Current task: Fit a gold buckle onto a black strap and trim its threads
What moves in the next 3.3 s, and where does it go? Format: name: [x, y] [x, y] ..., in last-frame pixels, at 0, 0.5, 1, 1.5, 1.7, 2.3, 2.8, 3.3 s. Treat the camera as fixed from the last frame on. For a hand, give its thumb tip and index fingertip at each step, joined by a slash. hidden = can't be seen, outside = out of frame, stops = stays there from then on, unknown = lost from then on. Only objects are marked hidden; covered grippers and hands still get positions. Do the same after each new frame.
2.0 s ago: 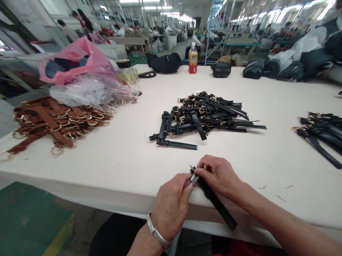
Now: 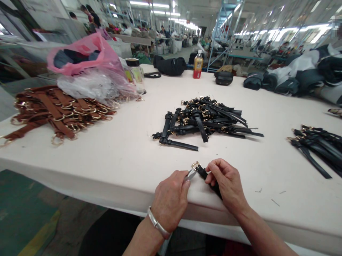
black strap with gold buckle: [215, 186] [212, 183] [209, 171] [205, 174] [204, 174] [203, 175] [203, 175] [218, 181]
small metal thread snips: [189, 176] [185, 175] [183, 176] [192, 178] [194, 177] [196, 177] [177, 173] [158, 169]
left hand: [188, 181]/[192, 177] [186, 180]/[189, 177] [186, 179]/[188, 177] [190, 181]/[197, 177] [191, 180]/[196, 175] [190, 183]/[195, 170] [192, 182]/[198, 179] [158, 173]/[160, 166]
right hand: [210, 164]/[208, 172] [212, 185]/[207, 185] [203, 171]/[204, 175] [202, 166]/[203, 171] [201, 166]/[202, 171] [200, 166]/[202, 170] [200, 166]/[202, 171] [228, 218]/[221, 216]

